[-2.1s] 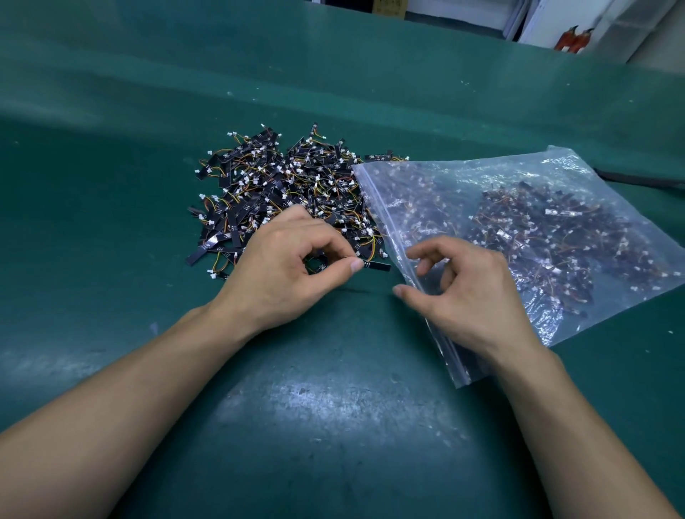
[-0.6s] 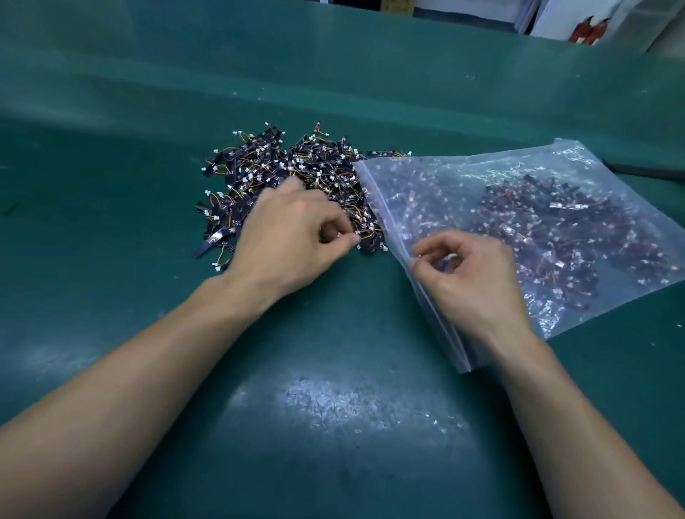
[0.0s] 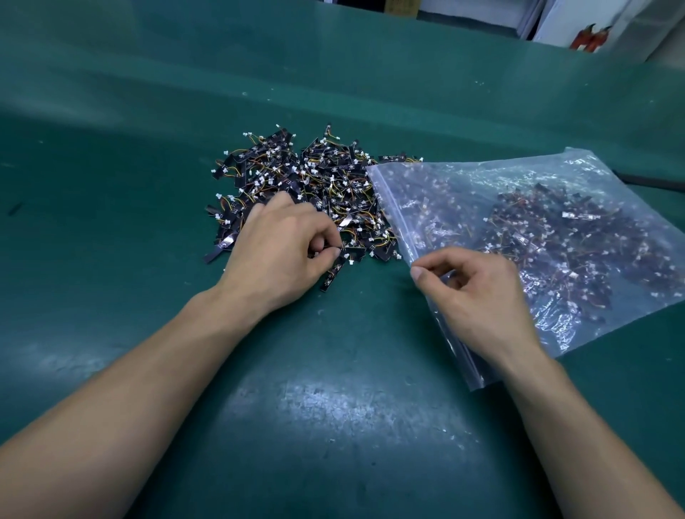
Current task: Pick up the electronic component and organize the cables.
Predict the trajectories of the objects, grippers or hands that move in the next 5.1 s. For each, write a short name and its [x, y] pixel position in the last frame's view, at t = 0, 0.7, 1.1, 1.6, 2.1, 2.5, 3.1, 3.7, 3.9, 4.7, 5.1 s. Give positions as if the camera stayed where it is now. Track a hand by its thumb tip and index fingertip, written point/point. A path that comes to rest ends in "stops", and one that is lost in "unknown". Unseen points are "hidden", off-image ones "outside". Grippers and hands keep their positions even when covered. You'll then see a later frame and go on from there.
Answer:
small black component with wires: [338, 246] [387, 277] [385, 281] [387, 271] [387, 274] [389, 275] [389, 275] [388, 275] [391, 276] [390, 272] [388, 280]
left hand: [339, 249]/[337, 249] [372, 274]/[373, 269] [365, 267]/[387, 226] [374, 269]/[365, 268] [376, 273]/[374, 263] [377, 272]/[371, 274] [381, 278]/[374, 272] [381, 275]/[372, 272] [380, 272]/[371, 273] [379, 270]/[370, 269] [384, 281]/[379, 272]
right hand: [413, 271]/[413, 277] [398, 275]/[398, 277] [396, 277]/[398, 283] [398, 269]/[398, 272] [398, 275]/[394, 267] [393, 282]/[390, 272] [401, 275]/[398, 268] [399, 276]/[396, 272] [394, 280]/[394, 275] [395, 281]/[398, 270] [401, 278]/[398, 274]

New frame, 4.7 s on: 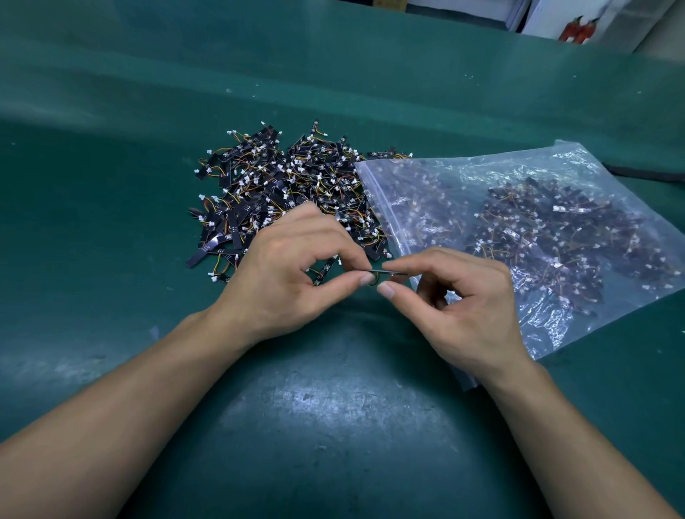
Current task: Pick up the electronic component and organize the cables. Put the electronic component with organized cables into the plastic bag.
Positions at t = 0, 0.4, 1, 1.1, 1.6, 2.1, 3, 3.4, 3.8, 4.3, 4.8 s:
right hand: [384, 281]/[387, 270] [390, 277]/[388, 273] [382, 280]/[383, 273] [385, 278]/[386, 272] [383, 278]/[382, 272] [389, 277]/[385, 277] [392, 267]/[391, 270] [389, 271]/[388, 264] [389, 273]/[388, 269] [389, 271]/[389, 269] [428, 270]/[427, 270]

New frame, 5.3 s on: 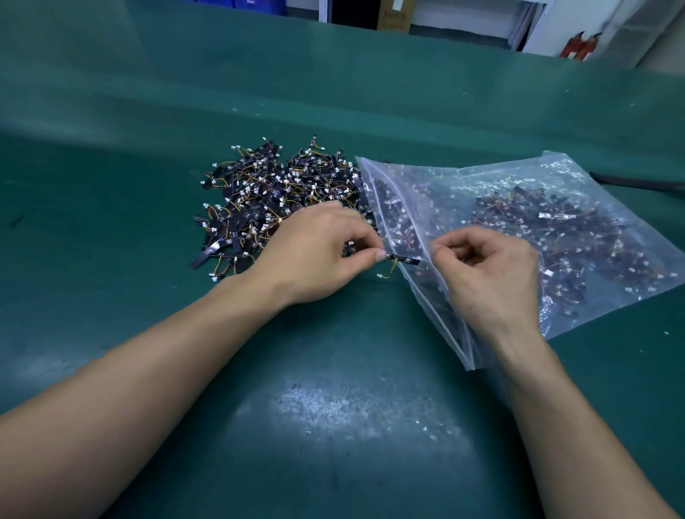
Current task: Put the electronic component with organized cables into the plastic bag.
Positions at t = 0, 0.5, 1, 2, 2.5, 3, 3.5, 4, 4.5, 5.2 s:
clear plastic zip bag of components: [514, 246] [517, 244] [507, 245] [493, 244] stops
small black component with wires: hidden hidden hidden hidden [369, 273] [373, 253] [379, 247] [380, 252] [366, 262] [366, 265]
left hand: [384, 250]/[377, 252] [433, 238]/[411, 250] [382, 245]/[359, 250] [317, 225]/[313, 230] [358, 264]/[355, 260] [345, 245]/[336, 253] [367, 268]/[355, 271] [360, 262]/[351, 266] [351, 256]/[347, 261] [353, 261]/[349, 262]
right hand: [438, 248]/[428, 252] [451, 232]/[444, 235] [424, 250]/[419, 258] [389, 270]/[390, 280] [377, 263]/[374, 270] [387, 254]/[384, 262] [392, 248]/[385, 254] [390, 251]/[385, 261] [377, 268]/[373, 267] [375, 271]/[371, 267]

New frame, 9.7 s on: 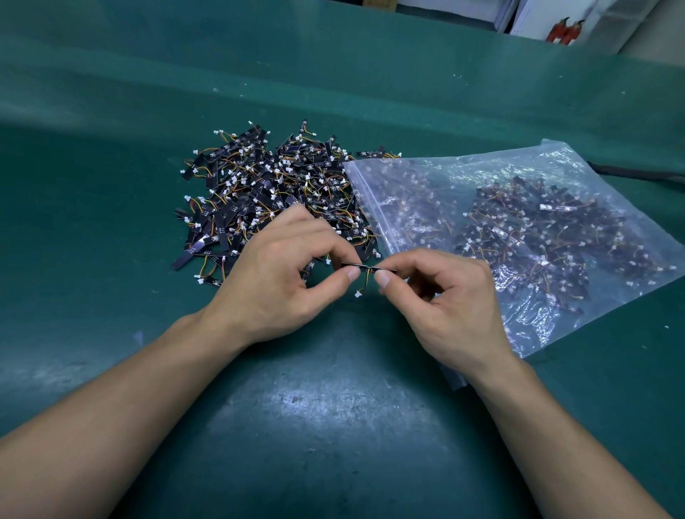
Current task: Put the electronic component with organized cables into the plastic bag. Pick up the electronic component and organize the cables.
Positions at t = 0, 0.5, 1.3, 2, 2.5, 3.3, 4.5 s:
clear plastic zip bag of components: [506, 241] [506, 241] [506, 241] [506, 241] [506, 241] [506, 241] [535, 239]
left hand: [354, 265]/[351, 268] [354, 272]/[353, 256] [356, 267]/[351, 262] [354, 265]/[349, 269] [353, 264]/[348, 269] [347, 255]/[336, 264] [449, 248]/[431, 261]
right hand: [381, 273]/[377, 272] [384, 269]/[378, 275] [377, 272]/[376, 276] [375, 274]/[377, 279] [375, 275]/[377, 277] [395, 279]/[406, 248] [465, 233]/[461, 216]

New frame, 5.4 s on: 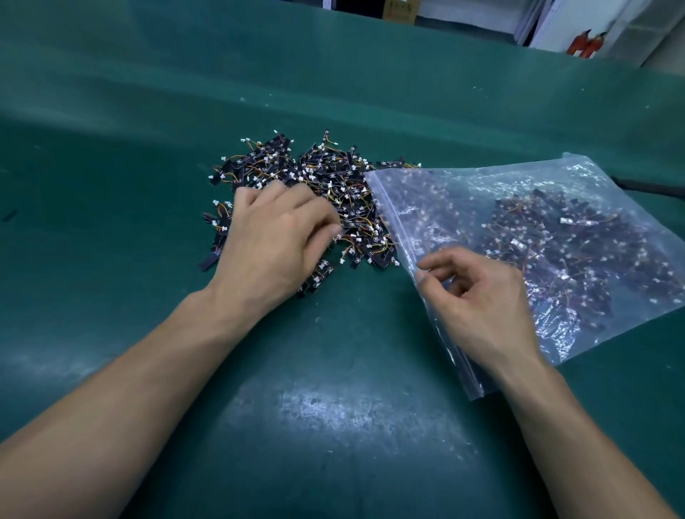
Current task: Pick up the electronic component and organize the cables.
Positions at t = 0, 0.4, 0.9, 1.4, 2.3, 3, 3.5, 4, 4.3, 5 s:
small black component with wires: hidden hidden [390, 266] [405, 260] [393, 270] [392, 272] [390, 275] [391, 276] stops
left hand: [337, 220]/[332, 225] [335, 209]/[334, 215] [375, 258]/[375, 261] [379, 257]/[374, 264] [378, 265]/[362, 267] [380, 269]/[373, 268] [382, 281]/[375, 269] [382, 272]/[373, 270] [383, 272]/[374, 270] [382, 279]/[384, 276]
right hand: [419, 275]/[416, 272] [412, 278]/[411, 268] [397, 281]/[398, 287] [409, 268]/[409, 279] [401, 279]/[402, 275] [396, 286]/[400, 270] [397, 280]/[400, 278] stops

